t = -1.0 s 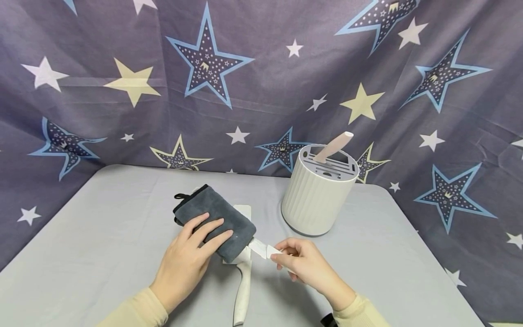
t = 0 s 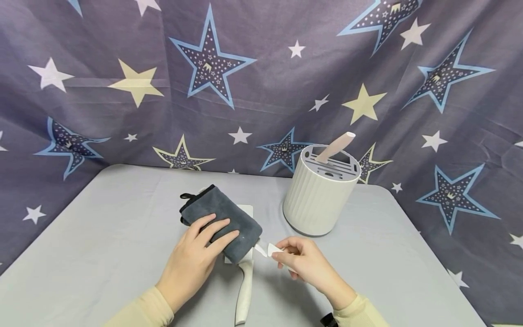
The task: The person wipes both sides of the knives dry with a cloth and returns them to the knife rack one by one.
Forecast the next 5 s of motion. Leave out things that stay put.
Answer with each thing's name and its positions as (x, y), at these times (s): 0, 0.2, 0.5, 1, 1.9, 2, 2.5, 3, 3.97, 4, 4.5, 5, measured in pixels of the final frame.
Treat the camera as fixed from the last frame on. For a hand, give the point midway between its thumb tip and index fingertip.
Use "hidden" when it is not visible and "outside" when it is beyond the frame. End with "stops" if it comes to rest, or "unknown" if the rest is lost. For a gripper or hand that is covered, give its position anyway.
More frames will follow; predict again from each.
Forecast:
dark gray folded cloth: (222, 222) (215, 219) (208, 216) (204, 211) (229, 234) (229, 234) (237, 230) (238, 232) (231, 236) (231, 236) (240, 243) (244, 247)
small white-handled knife: (272, 250) (276, 250) (279, 249) (276, 242) (258, 226) (257, 225) (260, 223) (263, 226) (275, 240) (275, 240) (274, 238) (271, 233)
left hand: (221, 238) (215, 234) (209, 228) (193, 209) (220, 210) (220, 209) (227, 208) (226, 209) (217, 211) (217, 211) (227, 217) (233, 222)
right hand: (265, 253) (269, 253) (273, 253) (269, 245) (252, 229) (251, 229) (253, 227) (257, 232) (269, 245) (269, 245) (268, 242) (264, 237)

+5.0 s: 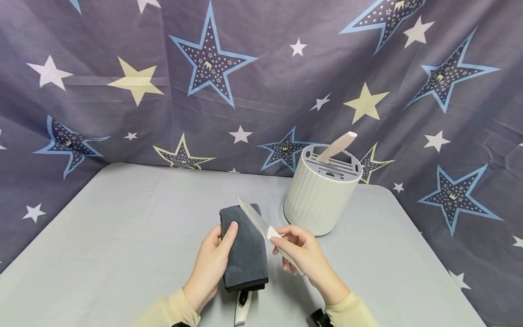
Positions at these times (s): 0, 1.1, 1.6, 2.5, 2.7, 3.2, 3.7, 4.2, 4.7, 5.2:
dark gray folded cloth: (244, 247) (239, 246) (231, 241) (243, 251) (244, 251) (242, 249) (246, 254) (253, 259) (256, 263) (248, 250)
small white-handled knife: (271, 233) (270, 234) (271, 238) (263, 230) (264, 228) (263, 226) (257, 227) (262, 220) (265, 216) (260, 220)
left hand: (233, 222) (226, 219) (219, 216) (230, 223) (232, 224) (232, 226) (239, 228) (247, 233) (249, 236) (237, 224)
right hand: (264, 237) (263, 238) (264, 243) (256, 236) (257, 233) (256, 229) (250, 230) (256, 224) (259, 218) (253, 225)

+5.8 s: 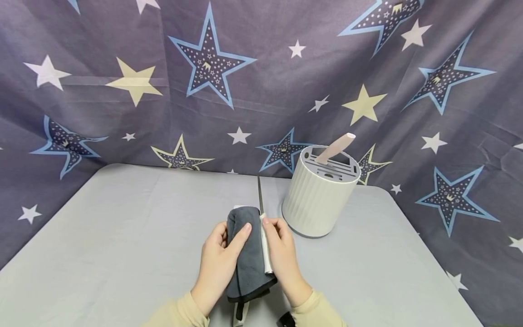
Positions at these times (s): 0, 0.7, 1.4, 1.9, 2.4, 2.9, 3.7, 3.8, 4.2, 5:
dark gray folded cloth: (250, 254) (256, 265) (249, 260) (248, 258) (248, 258) (246, 251) (246, 243) (247, 243) (250, 246) (263, 264)
small white-handled knife: (263, 219) (270, 211) (277, 208) (274, 212) (271, 217) (270, 218) (260, 220) (261, 220) (264, 219) (277, 208)
left hand: (241, 224) (247, 233) (239, 230) (236, 228) (237, 228) (235, 223) (237, 212) (238, 210) (244, 213) (258, 228)
right hand: (256, 221) (263, 214) (270, 212) (268, 216) (267, 216) (267, 218) (254, 221) (254, 221) (258, 218) (271, 207)

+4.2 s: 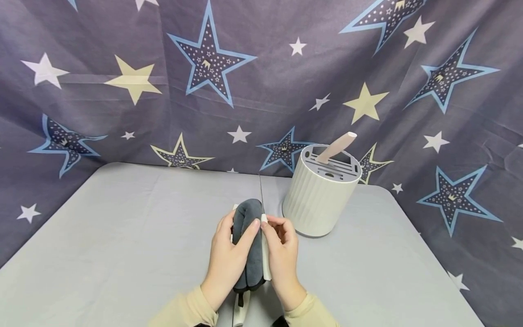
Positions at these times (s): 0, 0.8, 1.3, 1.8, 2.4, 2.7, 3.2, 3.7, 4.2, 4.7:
dark gray folded cloth: (250, 246) (263, 265) (259, 262) (251, 249) (248, 240) (242, 240) (231, 242) (228, 246) (227, 249) (226, 252)
small white-handled knife: (264, 219) (277, 208) (274, 212) (267, 221) (283, 209) (301, 199) (334, 185) (364, 180) (381, 173) (382, 165)
left hand: (244, 213) (258, 228) (253, 225) (245, 214) (226, 205) (220, 206) (211, 206) (208, 209) (207, 212) (206, 214)
right hand: (258, 218) (271, 207) (268, 212) (260, 222) (276, 210) (295, 199) (326, 184) (355, 178) (373, 174) (377, 163)

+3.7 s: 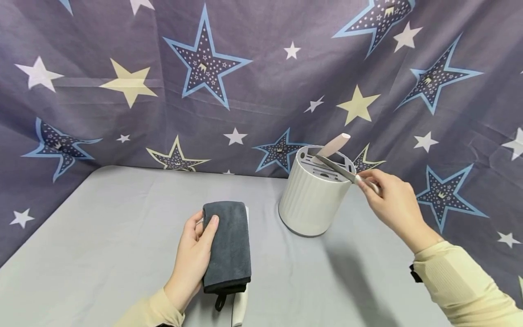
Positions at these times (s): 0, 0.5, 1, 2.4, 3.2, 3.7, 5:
dark gray folded cloth: (226, 246) (225, 250) (224, 252) (209, 250) (202, 239) (195, 241) (196, 252)
small white-handled knife: (358, 180) (374, 173) (375, 165) (353, 157) (359, 156) (349, 160) (349, 160)
white cleaver: (241, 301) (241, 301) (241, 301) (241, 301) (241, 301) (241, 301) (240, 258)
left hand: (206, 210) (205, 213) (204, 215) (188, 215) (182, 204) (180, 205) (185, 217)
right hand: (349, 177) (366, 173) (370, 163) (337, 158) (330, 163) (279, 212) (237, 276)

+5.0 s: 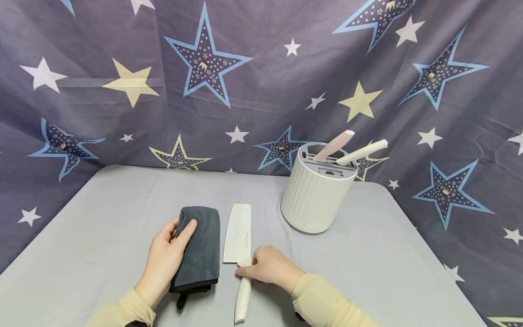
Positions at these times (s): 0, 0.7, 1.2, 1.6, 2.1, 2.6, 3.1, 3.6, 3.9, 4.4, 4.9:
dark gray folded cloth: (198, 249) (201, 252) (204, 253) (208, 248) (207, 233) (209, 216) (198, 186) (232, 208) (237, 213) stops
white cleaver: (241, 255) (245, 254) (253, 247) (262, 236) (264, 234) (265, 232) (256, 242) (256, 243) (264, 246) (270, 250) (270, 249)
left hand: (187, 215) (191, 220) (194, 220) (200, 222) (199, 214) (200, 208) (191, 185) (235, 225) (241, 235) (251, 252) (251, 241)
right hand: (239, 273) (245, 272) (247, 263) (255, 245) (259, 244) (263, 242) (255, 250) (256, 248) (260, 246) (261, 243) (264, 244)

